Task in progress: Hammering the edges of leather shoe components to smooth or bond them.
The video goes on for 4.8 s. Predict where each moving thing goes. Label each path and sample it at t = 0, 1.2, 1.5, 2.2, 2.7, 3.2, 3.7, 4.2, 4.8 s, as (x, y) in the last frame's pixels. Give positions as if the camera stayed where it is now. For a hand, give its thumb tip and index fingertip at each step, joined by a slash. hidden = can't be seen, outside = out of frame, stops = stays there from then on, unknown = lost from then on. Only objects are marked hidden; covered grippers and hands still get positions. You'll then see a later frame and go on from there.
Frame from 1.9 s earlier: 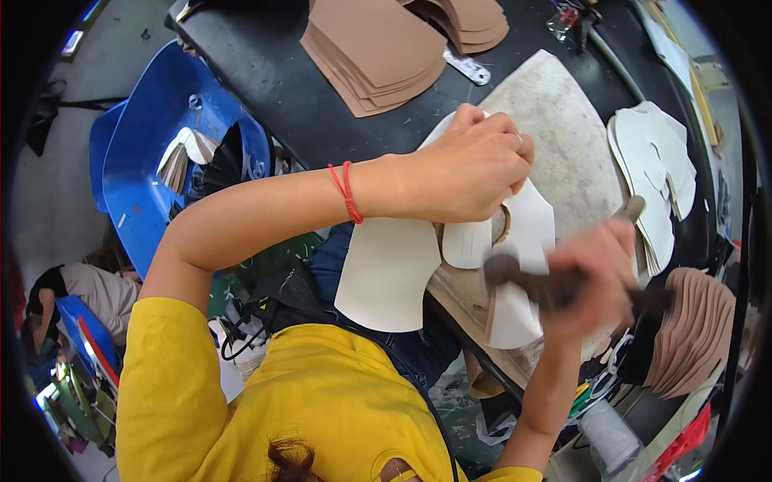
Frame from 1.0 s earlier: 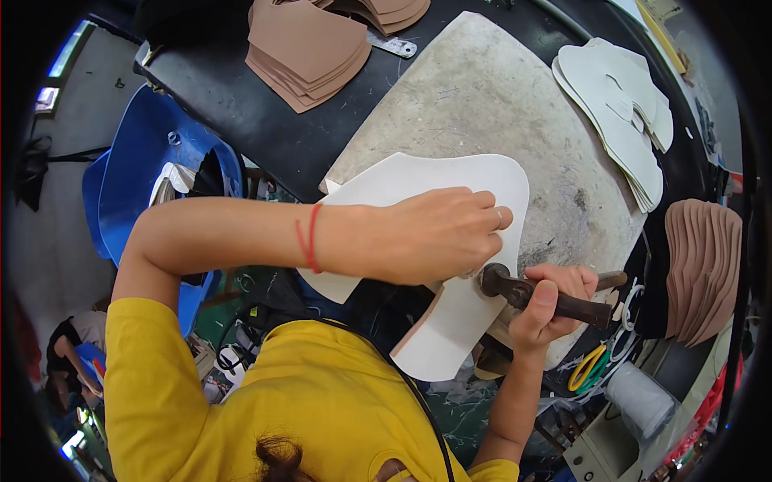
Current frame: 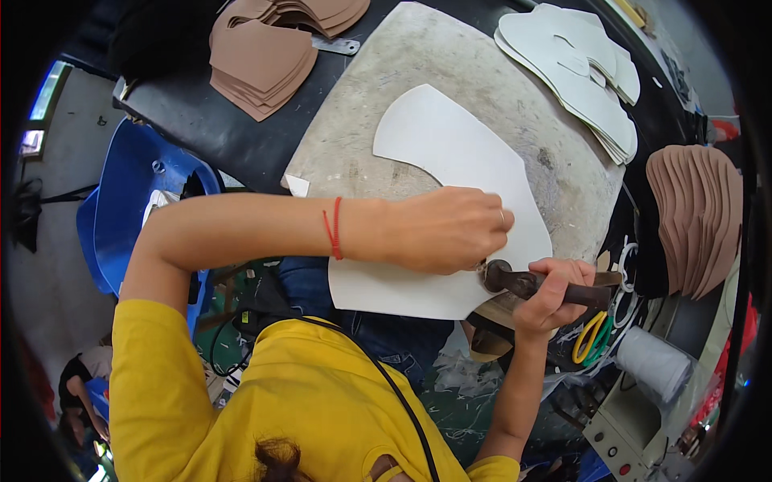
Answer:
hammer with dark metal head: (552, 288) (533, 259) (520, 251) (507, 228) (518, 244) (513, 230) (551, 309) (519, 258) (530, 297)
white and tan leather shoe upper: (470, 211) (464, 206) (461, 202) (453, 200) (454, 199) (459, 208) (475, 222) stops
left hand: (479, 257)/(481, 246) (442, 234)/(462, 228) (443, 233)/(455, 227) (444, 229)/(451, 225) (455, 222)/(457, 219) (458, 206)/(458, 209) (437, 265)/(449, 260) (449, 246)/(453, 244) (461, 239)/(464, 241)
right hand: (553, 269)/(536, 270) (533, 232)/(523, 243) (508, 226)/(497, 237) (470, 209)/(483, 229) (506, 215)/(504, 238) (504, 202)/(495, 219) (563, 289)/(549, 287) (486, 233)/(495, 250) (537, 259)/(519, 280)

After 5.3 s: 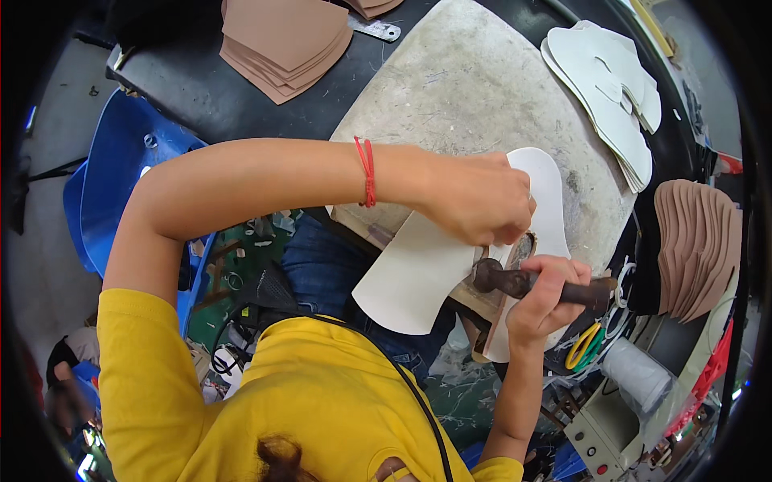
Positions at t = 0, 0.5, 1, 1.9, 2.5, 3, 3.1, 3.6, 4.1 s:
hammer with dark metal head: (545, 287) (555, 299) (563, 234) (576, 286) (573, 232) (589, 257) (573, 209) (583, 248) (602, 210)
white and tan leather shoe upper: (489, 235) (489, 235) (489, 222) (514, 254) (508, 253) (504, 250) (503, 241) (499, 235) (507, 237)
left hand: (494, 247)/(492, 244) (511, 224)/(509, 221) (498, 206)/(502, 202) (516, 221)/(526, 212) (510, 201)/(516, 194) (515, 205)/(517, 195) (510, 201)/(512, 192) (507, 185)/(515, 179) (481, 175)/(503, 166)
right hand: (546, 265)/(537, 257) (555, 279)/(541, 280) (565, 209)/(550, 229) (584, 248)/(566, 257) (579, 204)/(561, 214) (584, 213)/(567, 229) (578, 189)/(561, 202) (573, 212)/(562, 220) (586, 192)/(581, 195)

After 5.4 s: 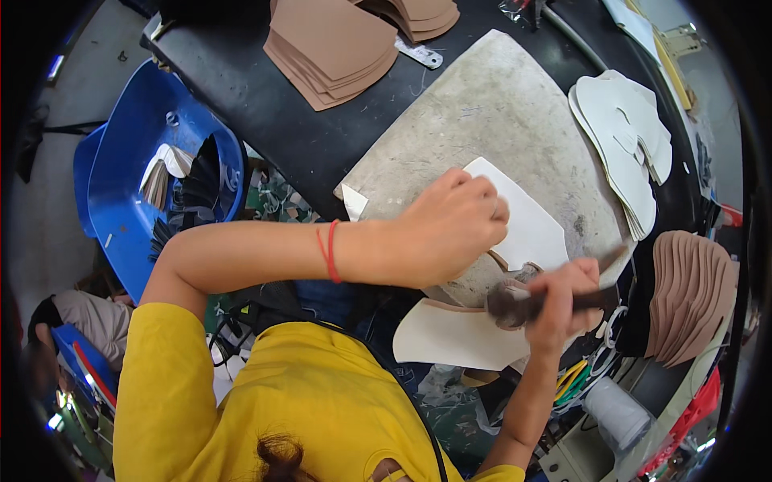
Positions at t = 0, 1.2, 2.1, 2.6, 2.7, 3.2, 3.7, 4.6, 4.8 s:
hammer with dark metal head: (552, 302) (501, 250) (600, 332) (598, 337) (596, 336) (599, 331) (599, 331) (556, 332) (553, 387)
white and tan leather shoe upper: (513, 268) (516, 277) (460, 264) (345, 7) (347, 16) stops
white and tan leather shoe upper: (621, 135) (621, 135) (621, 135) (621, 135) (621, 135) (659, 146) (474, 214) (431, 223) (431, 221)
left hand: (476, 247)/(480, 240) (441, 223)/(457, 210) (542, 258)/(572, 216) outside (520, 34)/(533, 9) (648, 117)/(644, 88) (536, 261)/(569, 250) (509, 277)/(507, 273) (503, 273)/(507, 268)
right hand: (552, 281)/(535, 291) (465, 228)/(480, 233) (617, 324)/(606, 318) (612, 332)/(601, 326) (612, 330)/(599, 325) (611, 320)/(600, 316) (612, 320)/(606, 316) (568, 318)/(550, 316) (567, 351)/(545, 345)

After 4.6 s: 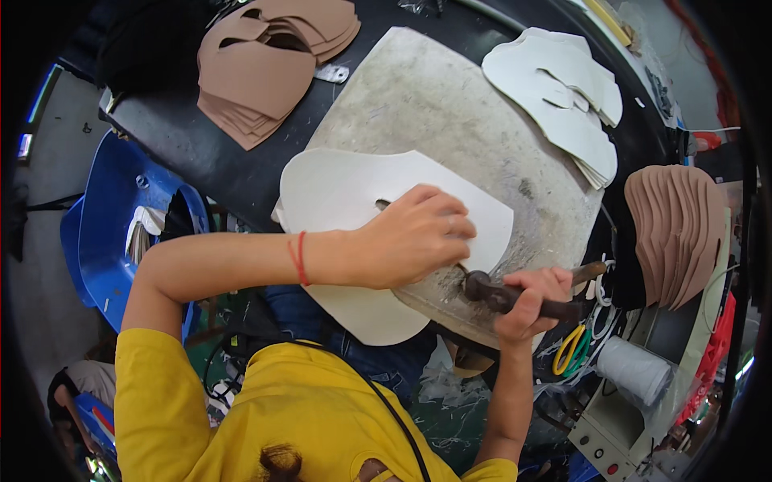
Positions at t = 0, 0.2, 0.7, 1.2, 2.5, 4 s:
hammer with dark metal head: (525, 301) (530, 359) (544, 276) (548, 272) (526, 304) (535, 272)
white and tan leather shoe upper: (374, 223) (376, 222) (375, 224) (377, 225) (380, 223) (395, 228)
left hand: (462, 257)/(458, 254) (457, 255)/(460, 249) (444, 269)/(472, 263) (438, 292)/(455, 282) (453, 253)/(460, 250) (414, 204)/(437, 198)
right hand: (532, 283)/(516, 286) (534, 318)/(513, 317) (544, 262)/(529, 268) (538, 250)/(529, 260) (528, 308)/(516, 307) (564, 253)/(527, 251)

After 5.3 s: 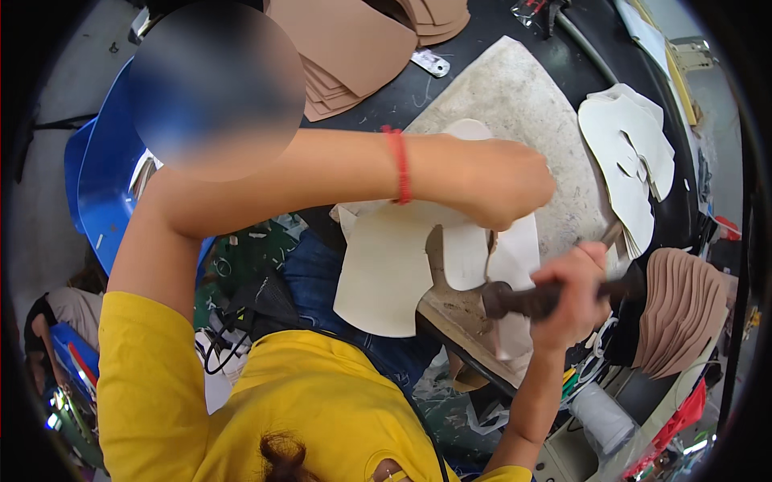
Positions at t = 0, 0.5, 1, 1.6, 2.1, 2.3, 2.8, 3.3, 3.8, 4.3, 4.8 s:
hammer with dark metal head: (557, 299) (554, 239) (540, 333) (536, 377) (546, 354) (552, 353) (552, 347) (550, 343) (539, 324) (537, 314) (550, 352)
white and tan leather shoe upper: (458, 229) (441, 226) (450, 268) (460, 266) (464, 269) (496, 262) (502, 266) (497, 264) stops
left hand: (492, 213)/(495, 208) (491, 210)/(488, 207) (438, 297)/(483, 279) (480, 260)/(473, 257) (484, 282)/(487, 271) (493, 312)/(492, 304) (484, 308)/(483, 301) (478, 289)/(484, 284) (478, 284)/(481, 282) (474, 280)/(476, 281) (481, 272)/(479, 277)
right hand: (554, 254)/(537, 263) (536, 226)/(533, 246) (534, 320)/(519, 313) (550, 367)/(518, 342) (540, 332)/(535, 336) (557, 350)/(546, 344) (545, 328)/(538, 326) (549, 337)/(535, 334) (539, 315)/(529, 318) (539, 299)/(525, 303) (552, 313)/(536, 311)

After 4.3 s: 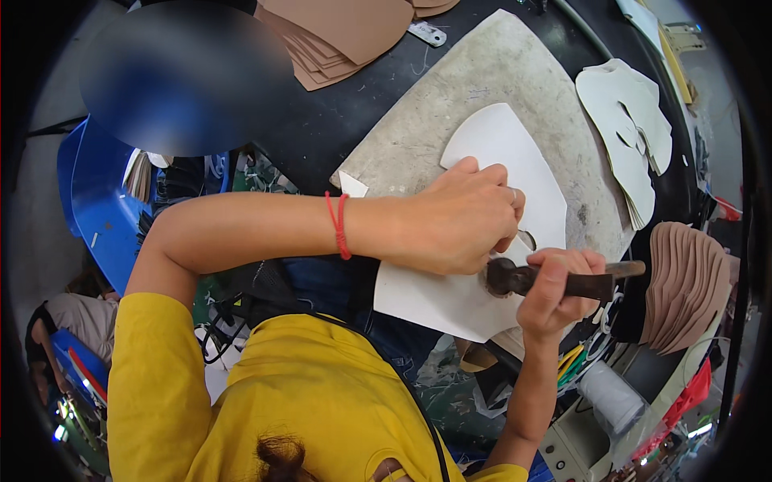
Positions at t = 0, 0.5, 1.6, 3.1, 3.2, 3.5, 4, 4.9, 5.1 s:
hammer with dark metal head: (552, 282) (569, 321) (564, 329) (550, 305) (563, 341) (558, 345) (566, 282) (579, 317) (581, 265)
white and tan leather shoe upper: (501, 229) (505, 231) (507, 260) (503, 250) (505, 260) (503, 257) (497, 247) (514, 271) (498, 261)
left hand: (484, 249)/(485, 250) (490, 241)/(488, 246) (488, 283)/(492, 278) (502, 261)/(501, 262) (512, 269)/(508, 269) (514, 259)/(516, 255) (518, 232)/(516, 229) (526, 231)/(531, 227) (527, 217)/(532, 217)
right hand: (554, 265)/(539, 271) (570, 278)/(550, 279) (587, 335)/(572, 322) (552, 280)/(533, 294) (555, 313)/(542, 316) (548, 314)/(543, 312) (580, 258)/(552, 263) (604, 286)/(571, 278) (597, 246)/(570, 249)

